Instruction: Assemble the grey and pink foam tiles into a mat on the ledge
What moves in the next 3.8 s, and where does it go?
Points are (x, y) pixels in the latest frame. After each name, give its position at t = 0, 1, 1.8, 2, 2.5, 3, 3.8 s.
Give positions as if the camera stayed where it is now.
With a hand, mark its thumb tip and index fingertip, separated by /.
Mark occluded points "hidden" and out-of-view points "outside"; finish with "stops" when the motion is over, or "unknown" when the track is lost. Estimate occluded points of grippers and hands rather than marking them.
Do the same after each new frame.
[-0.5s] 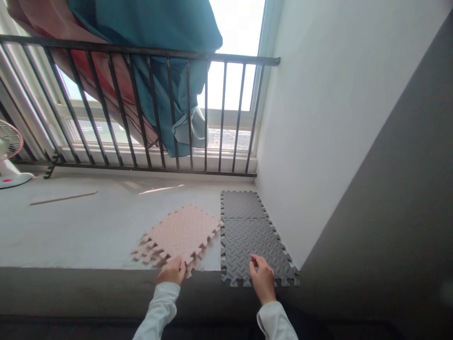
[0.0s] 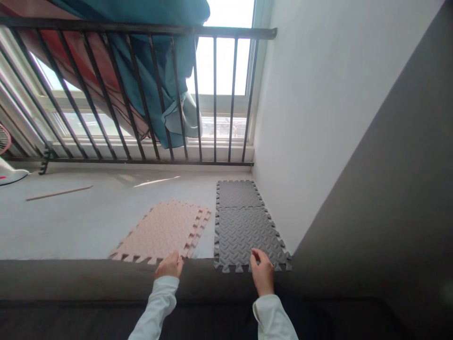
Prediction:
left hand: (178, 256)/(178, 259) (182, 260)/(182, 259) (185, 258)/(183, 255) (184, 255)/(182, 255) (179, 263)/(180, 254) (179, 266)/(185, 252) (182, 264)/(188, 253)

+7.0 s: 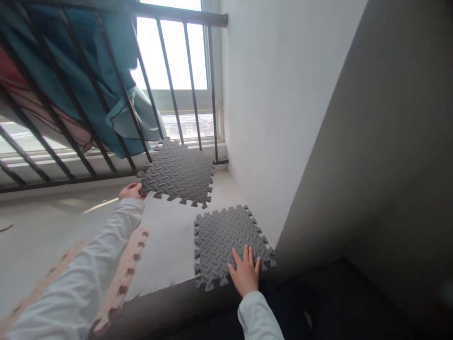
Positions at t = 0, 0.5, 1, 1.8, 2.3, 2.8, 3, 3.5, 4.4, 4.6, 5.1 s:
grey foam tile: hidden hidden (56, 302) (64, 293) (62, 297) (62, 298) (62, 298) (62, 298) hidden hidden hidden
grey foam tile: (230, 244) (230, 244) (230, 244) (230, 244) (230, 244) (229, 242) (216, 236) (75, 269) (52, 296) stops
right hand: (231, 264)/(233, 249) (236, 265)/(238, 253) (239, 268)/(240, 257) (239, 268)/(239, 258) (239, 267)/(238, 258) (246, 264)/(243, 255) (247, 264)/(244, 254) (243, 264)/(241, 255) stops

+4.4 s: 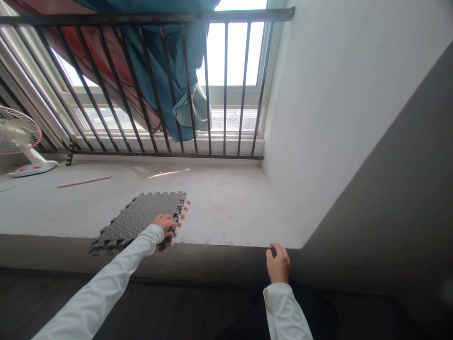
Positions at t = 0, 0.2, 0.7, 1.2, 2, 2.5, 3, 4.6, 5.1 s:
left hand: (170, 236)/(178, 227) (167, 239)/(174, 230) (166, 244)/(174, 235) (166, 247)/(175, 240) unknown

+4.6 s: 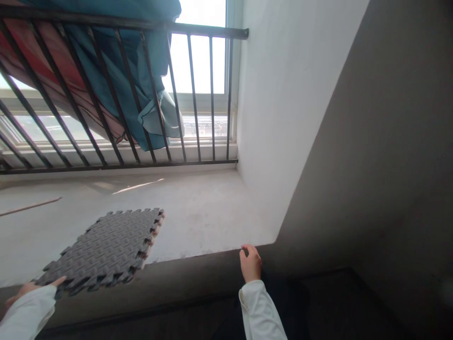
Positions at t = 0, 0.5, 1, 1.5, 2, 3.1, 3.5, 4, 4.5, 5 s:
grey foam tile: hidden hidden (68, 286) (68, 286) (68, 286) (100, 249) (152, 233) (173, 231) stops
grey foam tile: hidden hidden (137, 233) (218, 224) (236, 224) stops
right hand: (244, 251)/(240, 247) (246, 252)/(242, 248) (245, 251)/(241, 247) (248, 253)/(245, 245) (248, 254)/(245, 245) (241, 251)/(242, 245) (241, 255)/(241, 247) (242, 259)/(243, 247) stops

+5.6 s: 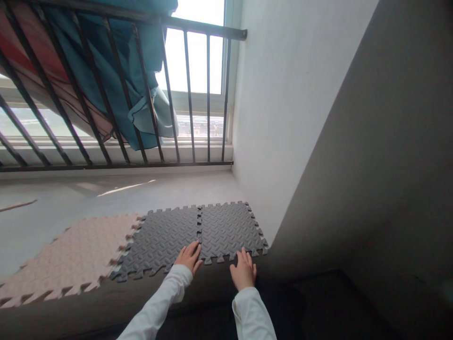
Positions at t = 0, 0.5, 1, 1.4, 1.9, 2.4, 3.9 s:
left hand: (199, 259)/(201, 247) (200, 252)/(202, 243) (201, 233)/(200, 226) (200, 225)/(200, 220) (198, 230)/(200, 221) (201, 219)/(200, 214) (109, 253)/(107, 258)

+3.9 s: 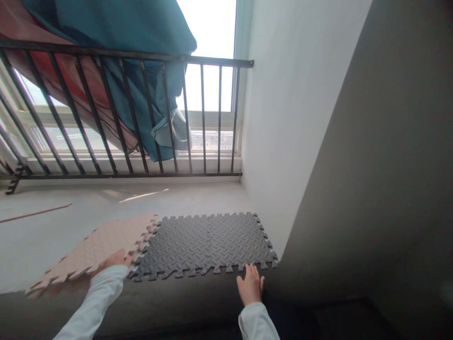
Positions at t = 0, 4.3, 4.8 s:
pink foam tile: (103, 247) (229, 199) (229, 199)
right hand: (244, 278)/(245, 264) (232, 220)/(237, 214) (227, 217)/(233, 214)

